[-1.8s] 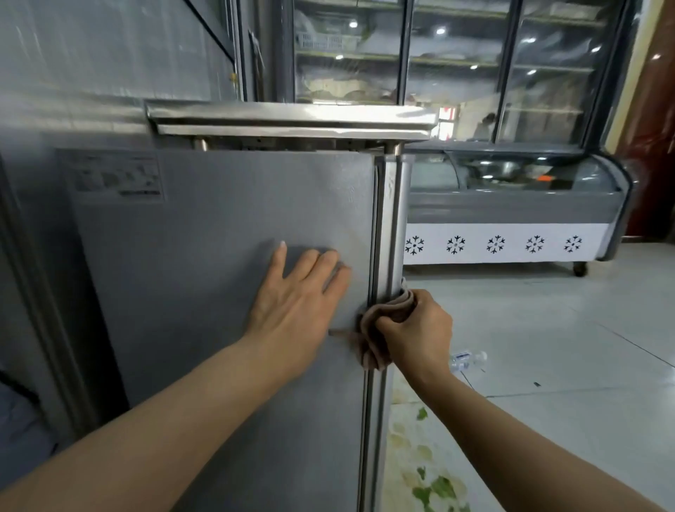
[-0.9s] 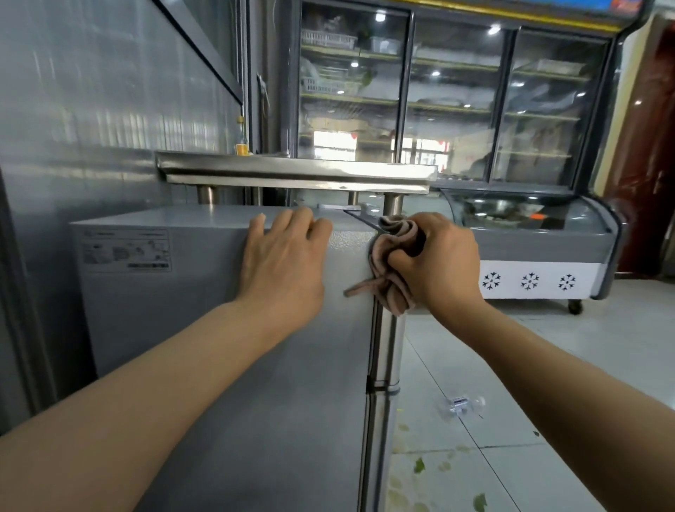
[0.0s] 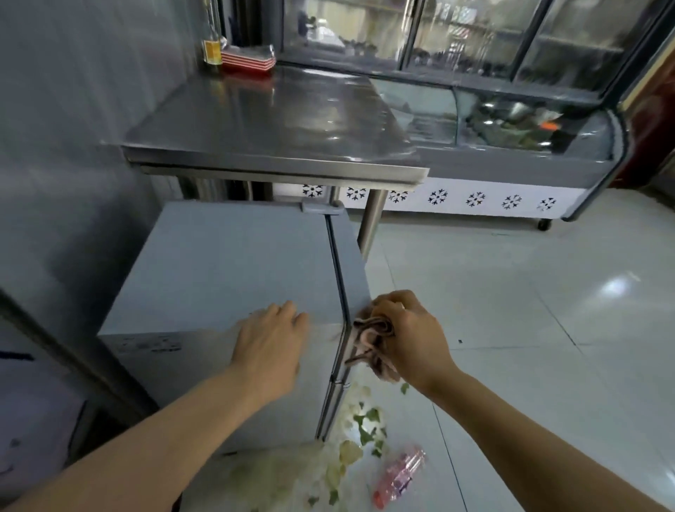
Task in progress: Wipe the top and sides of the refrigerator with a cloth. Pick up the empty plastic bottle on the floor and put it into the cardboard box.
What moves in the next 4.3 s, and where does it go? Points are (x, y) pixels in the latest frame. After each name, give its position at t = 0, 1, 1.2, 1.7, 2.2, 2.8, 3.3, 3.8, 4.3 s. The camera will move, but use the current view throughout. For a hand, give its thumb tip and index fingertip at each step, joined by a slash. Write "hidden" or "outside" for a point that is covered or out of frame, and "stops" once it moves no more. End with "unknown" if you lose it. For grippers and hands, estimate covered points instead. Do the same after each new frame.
brown cloth: (373, 344) (395, 178) (382, 141) (351, 145) (368, 143) stops
left hand: (288, 352)/(298, 331) (322, 124)/(329, 95) (336, 111)/(342, 90) (326, 117)/(325, 97) (271, 162)/(276, 132) outside outside outside outside
right hand: (379, 335)/(370, 312) (413, 122)/(394, 104) (399, 101)/(385, 81) (383, 142)/(356, 113) (371, 169)/(341, 132) outside/(248, 446) outside outside outside

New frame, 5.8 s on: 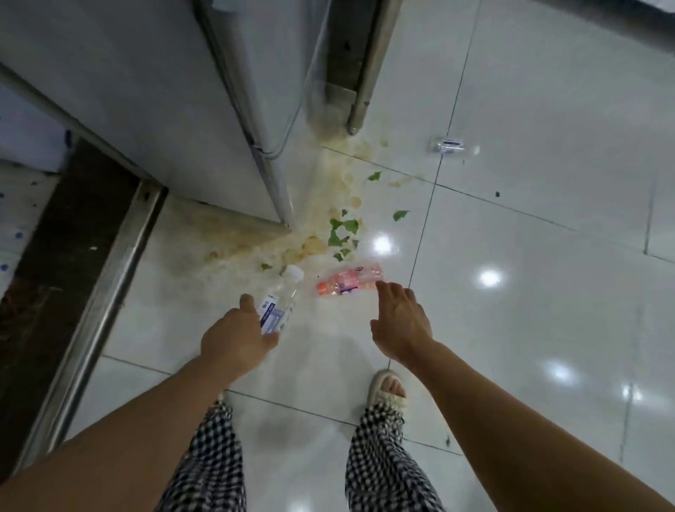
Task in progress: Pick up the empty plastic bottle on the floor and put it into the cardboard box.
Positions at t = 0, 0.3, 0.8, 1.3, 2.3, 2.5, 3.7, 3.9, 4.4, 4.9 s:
clear bottle with white cap and blue-white label: (276, 306) (347, 296) (326, 283) (338, 272) (639, 101) (660, 87) (514, 93) (496, 134) (444, 168) (468, 147)
pink drink bottle with orange cap: (350, 280) (350, 280) (350, 280) (372, 266) (670, 121) outside (509, 62) (485, 96) (432, 141) (458, 126)
left hand: (279, 328)/(248, 301) (334, 315)/(304, 306) (320, 296)/(299, 286) (331, 287)/(308, 276) (609, 135)/(562, 124) (637, 116)/(589, 110) (533, 85)/(509, 107) (513, 123)/(497, 145) (462, 159)/(452, 173) (491, 137)/(469, 143)
right hand: (378, 318)/(378, 281) (408, 314)/(402, 285) (363, 291)/(356, 261) (389, 283)/(393, 255) outside outside (555, 42)/(545, 26) (525, 80)/(515, 67) (466, 134)/(457, 121) (508, 104)/(486, 95)

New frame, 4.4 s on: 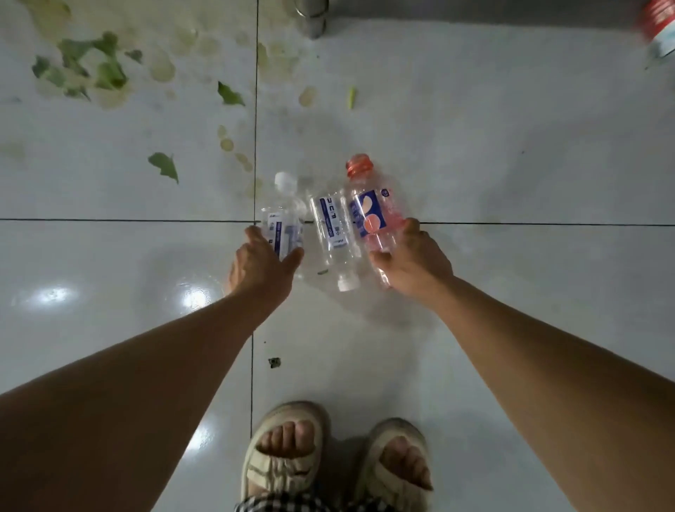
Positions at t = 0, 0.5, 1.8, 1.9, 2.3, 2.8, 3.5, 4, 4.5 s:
clear bottle with white cap and blue-white label: (283, 224) (298, 234) (296, 245) stops
pink drink bottle with orange cap: (372, 214) (381, 226) (369, 208) stops
water bottle with red label and red cap: (661, 26) (661, 26) (661, 26) (661, 26) (661, 26) (671, 30) outside (501, 155) (356, 191)
left hand: (299, 247)/(264, 237) (298, 256)/(269, 205) outside outside (641, 120)/(618, 83) (585, 125)/(566, 91) outside/(596, 154) (414, 358)/(339, 320) (306, 304)/(266, 286)
right hand: (370, 248)/(403, 228) (416, 284)/(429, 220) outside outside outside (660, 78)/outside outside (572, 231)/(558, 100) (391, 245)/(388, 158)

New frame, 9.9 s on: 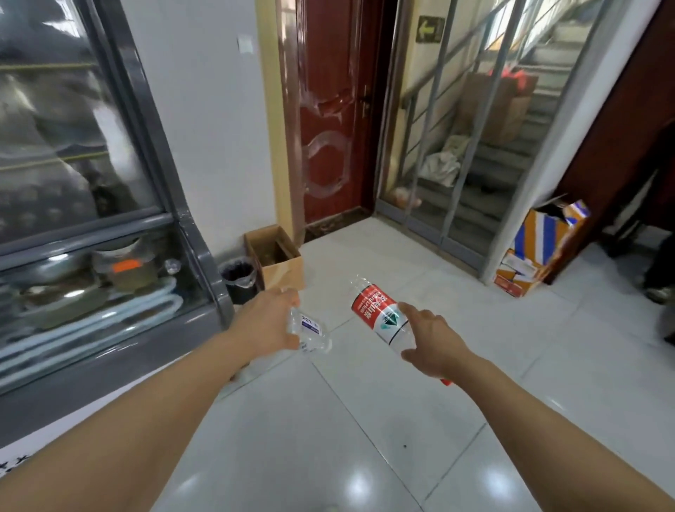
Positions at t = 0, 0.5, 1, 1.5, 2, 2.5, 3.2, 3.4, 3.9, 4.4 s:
clear bottle with white cap and blue-white label: (308, 329) (342, 226) (351, 181) (337, 166) (325, 149) (314, 152) (283, 189) (284, 201) (276, 233) (271, 264)
water bottle with red label and red cap: (380, 312) (393, 236) (377, 188) (354, 166) (334, 148) (310, 149) (274, 182) (271, 195) (269, 232) (267, 261)
left hand: (302, 338)/(299, 301) (338, 227)/(334, 209) (348, 182)/(342, 172) (336, 168)/(328, 162) (322, 151)/(314, 147) (313, 157)/(305, 154) (284, 186)/(275, 191) (284, 197)/(277, 203) (277, 226)/(274, 232) (275, 258)/(269, 265)
right hand: (401, 349)/(402, 299) (405, 246)/(406, 215) (392, 191)/(390, 171) (369, 168)/(364, 152) (348, 148)/(341, 136) (323, 148)/(310, 143) (287, 176)/(273, 174) (283, 186)/(269, 187) (277, 221)/(265, 224) (275, 252)/(264, 254)

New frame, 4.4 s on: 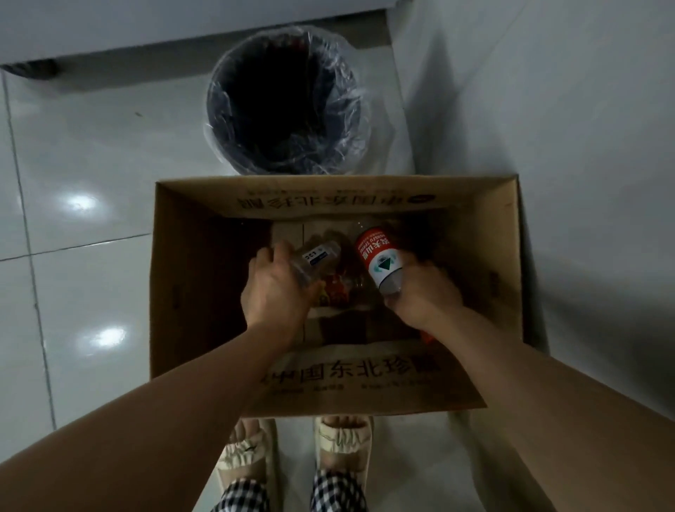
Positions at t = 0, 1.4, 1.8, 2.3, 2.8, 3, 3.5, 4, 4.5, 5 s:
clear bottle with white cap and blue-white label: (315, 260) (191, 354) (191, 354) hidden hidden hidden hidden hidden hidden hidden

